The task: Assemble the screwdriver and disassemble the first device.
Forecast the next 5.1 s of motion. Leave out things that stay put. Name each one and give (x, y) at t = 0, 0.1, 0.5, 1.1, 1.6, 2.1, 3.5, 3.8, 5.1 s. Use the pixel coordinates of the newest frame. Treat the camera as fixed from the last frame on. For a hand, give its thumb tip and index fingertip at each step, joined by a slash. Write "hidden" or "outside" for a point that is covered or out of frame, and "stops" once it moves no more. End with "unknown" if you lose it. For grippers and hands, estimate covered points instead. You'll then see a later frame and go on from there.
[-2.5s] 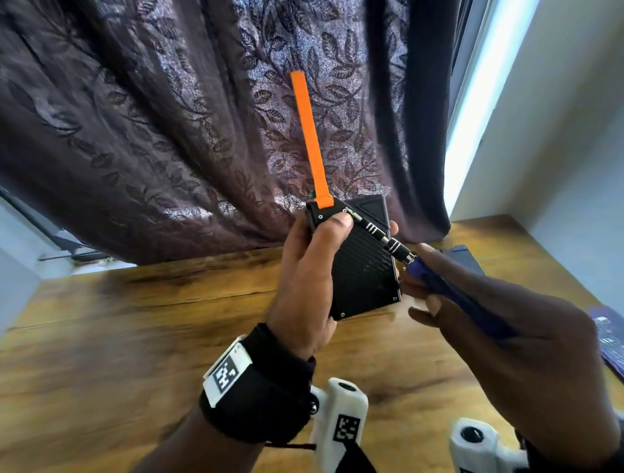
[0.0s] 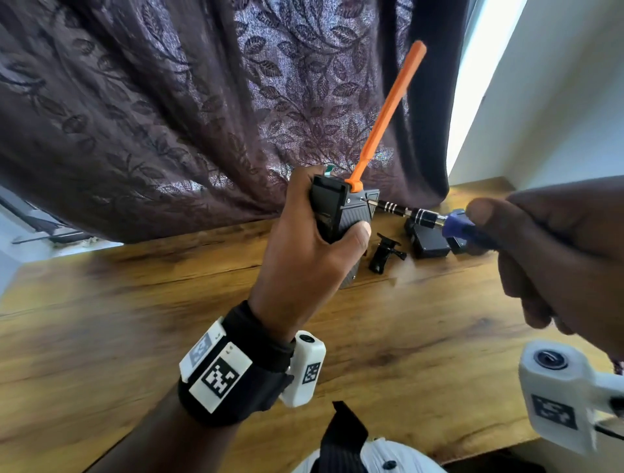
black device with orange strap: hidden hidden (315, 227) (260, 251) (232, 259) (234, 271) (209, 268) (209, 259) (213, 254)
blue-handled precision screwdriver: hidden hidden (416, 238) (336, 267) (266, 292) (274, 272) (237, 286) (250, 287) (217, 294)

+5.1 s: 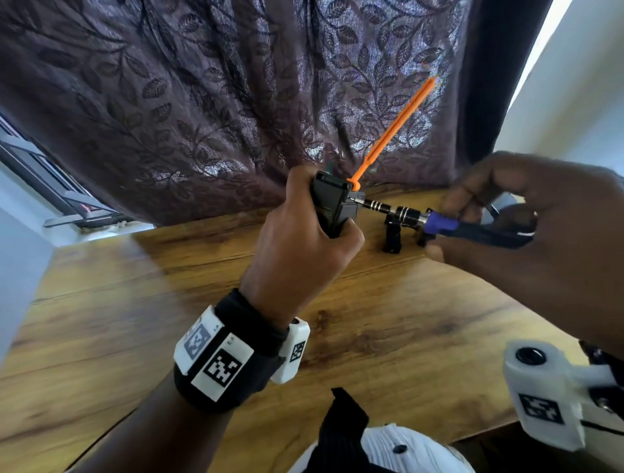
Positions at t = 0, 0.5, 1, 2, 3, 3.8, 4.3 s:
black device with orange strap: (334, 213) (329, 208) (334, 221) (333, 226) (307, 254) (291, 233) (284, 210)
blue-handled precision screwdriver: (439, 223) (427, 227) (434, 234) (433, 239) (404, 256) (401, 272) (402, 270)
left hand: (354, 218)/(328, 182) (346, 220)/(324, 180) (349, 237)/(330, 196) (350, 238)/(327, 206) (279, 220)/(318, 224) (311, 238)/(310, 224) (317, 234)/(297, 194)
right hand: (412, 246)/(440, 211) (456, 262)/(492, 297) (421, 234)/(432, 242) (415, 251)/(424, 248) (408, 273)/(393, 257) (413, 293)/(386, 262) (415, 289)/(387, 256)

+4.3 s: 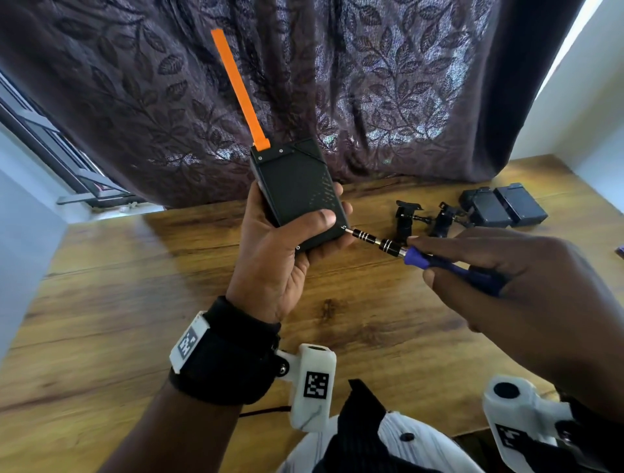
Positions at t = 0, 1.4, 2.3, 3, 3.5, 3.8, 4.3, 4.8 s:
black device with orange strap: (298, 194) (302, 196) (318, 168) (325, 182) (311, 169) (306, 170) (313, 167) (315, 172)
blue-handled precision screwdriver: (420, 258) (425, 260) (429, 242) (431, 250) (418, 240) (410, 241) (416, 237) (422, 237)
left hand: (331, 220)/(312, 178) (323, 201)/(311, 179) (326, 155)/(321, 158) (336, 172)/(324, 170) (324, 159)/(315, 160) (319, 161)/(308, 159) (331, 158)/(320, 161) (333, 160)/(319, 165)
right hand: (433, 278)/(405, 244) (433, 269)/(414, 248) (425, 242)/(430, 255) (408, 274)/(440, 249) (405, 249)/(429, 246) (386, 254)/(420, 241) (395, 254)/(432, 229) (409, 259)/(435, 242)

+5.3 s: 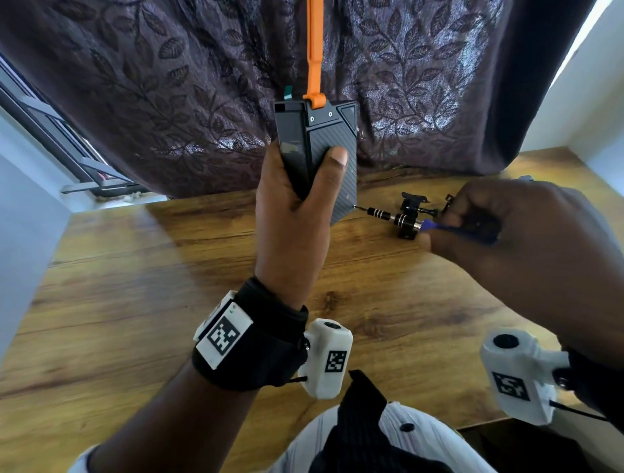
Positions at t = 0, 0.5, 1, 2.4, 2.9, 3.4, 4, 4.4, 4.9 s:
black device with orange strap: (319, 160) (319, 162) (320, 165) (296, 172) (322, 188) (322, 184) (309, 182) (312, 184) (335, 179)
blue-handled precision screwdriver: (426, 226) (426, 229) (426, 232) (426, 233) (371, 247) (393, 237) (394, 250) (396, 255) (417, 242)
left hand: (335, 152)/(322, 153) (335, 153)/(321, 158) (338, 155)/(321, 165) (293, 157)/(301, 159) (299, 173)/(332, 179) (310, 176)/(327, 176) (318, 190)/(324, 176) (322, 194)/(324, 177) (327, 164)/(343, 165)
right hand: (414, 234)/(448, 242) (417, 225)/(452, 250) (420, 231)/(446, 259) (428, 248)/(402, 212) (392, 272)/(363, 199) (389, 253)/(378, 221) (406, 270)/(376, 219) (416, 272)/(374, 225) (421, 252)/(434, 249)

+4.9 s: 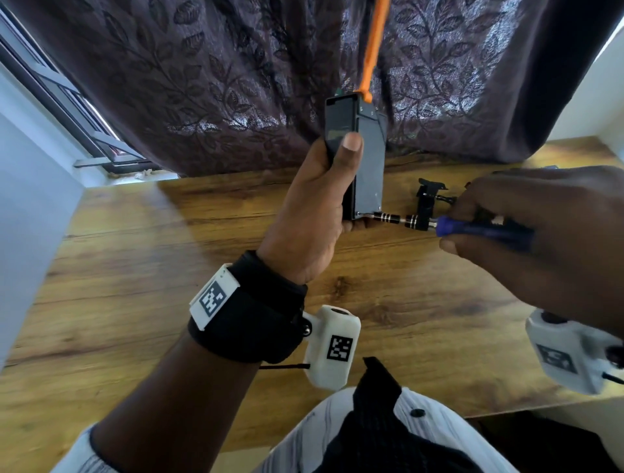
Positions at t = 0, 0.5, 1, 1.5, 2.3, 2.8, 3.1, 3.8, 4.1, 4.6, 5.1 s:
black device with orange strap: (357, 158) (360, 156) (352, 154) (343, 156) (335, 158) (326, 153) (323, 160) (332, 161) (337, 164) (341, 163) (325, 160)
blue-handled precision screwdriver: (445, 226) (441, 235) (432, 239) (416, 240) (408, 236) (398, 228) (394, 236) (408, 244) (410, 246) (412, 248) (392, 247)
left hand: (350, 141)/(366, 143) (357, 141)/(368, 140) (348, 142)/(360, 137) (337, 144)/(351, 136) (333, 146)/(346, 137) (319, 142)/(334, 133) (317, 148)/(329, 142) (330, 151)/(344, 145) (333, 154)/(345, 148) (338, 153)/(348, 144) (321, 150)/(331, 140)
right hand: (449, 237)/(463, 234) (437, 220)/(458, 264) (420, 228)/(451, 265) (394, 264)/(425, 251) (391, 261)/(415, 244) (385, 240)/(411, 242) (370, 251)/(411, 241) (400, 226)/(430, 272) (403, 232)/(435, 270) (410, 228)/(429, 279) (380, 241)/(402, 272)

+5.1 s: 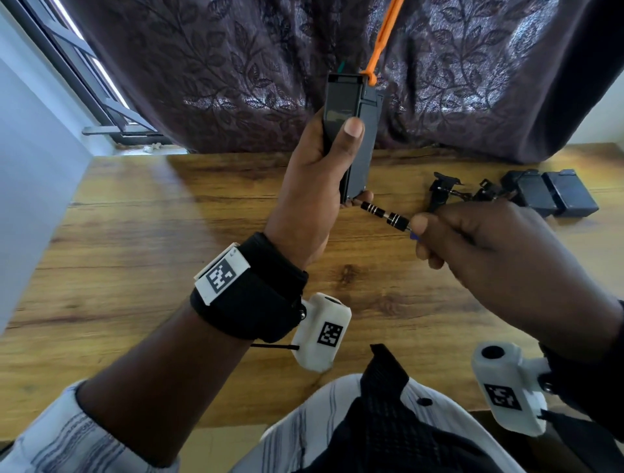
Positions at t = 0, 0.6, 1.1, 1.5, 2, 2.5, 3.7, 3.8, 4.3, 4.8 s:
black device with orange strap: (352, 138) (335, 134) (308, 134) (328, 145) (386, 157) (485, 186) (464, 160) (463, 155) (472, 153) (469, 159)
blue-handled precision screwdriver: (418, 231) (401, 221) (394, 219) (347, 224) (442, 184) (540, 170) (572, 144) (582, 140) (589, 147) (589, 154)
left hand: (350, 127)/(359, 119) (330, 124)/(341, 123) (303, 120)/(320, 119) (300, 121)/(343, 140) (355, 144)/(396, 152) (529, 166)/(518, 167) (482, 116)/(470, 124) (484, 108)/(465, 117) (501, 103)/(480, 113) (507, 108)/(463, 122)
right hand: (408, 224)/(425, 257) (384, 230)/(411, 245) (397, 201)/(387, 239) (360, 248)/(329, 177) (424, 205)/(423, 204) (506, 200)/(510, 206) (579, 163)/(566, 122) (592, 166)/(589, 108) (590, 176)/(608, 108) (595, 179)/(602, 119)

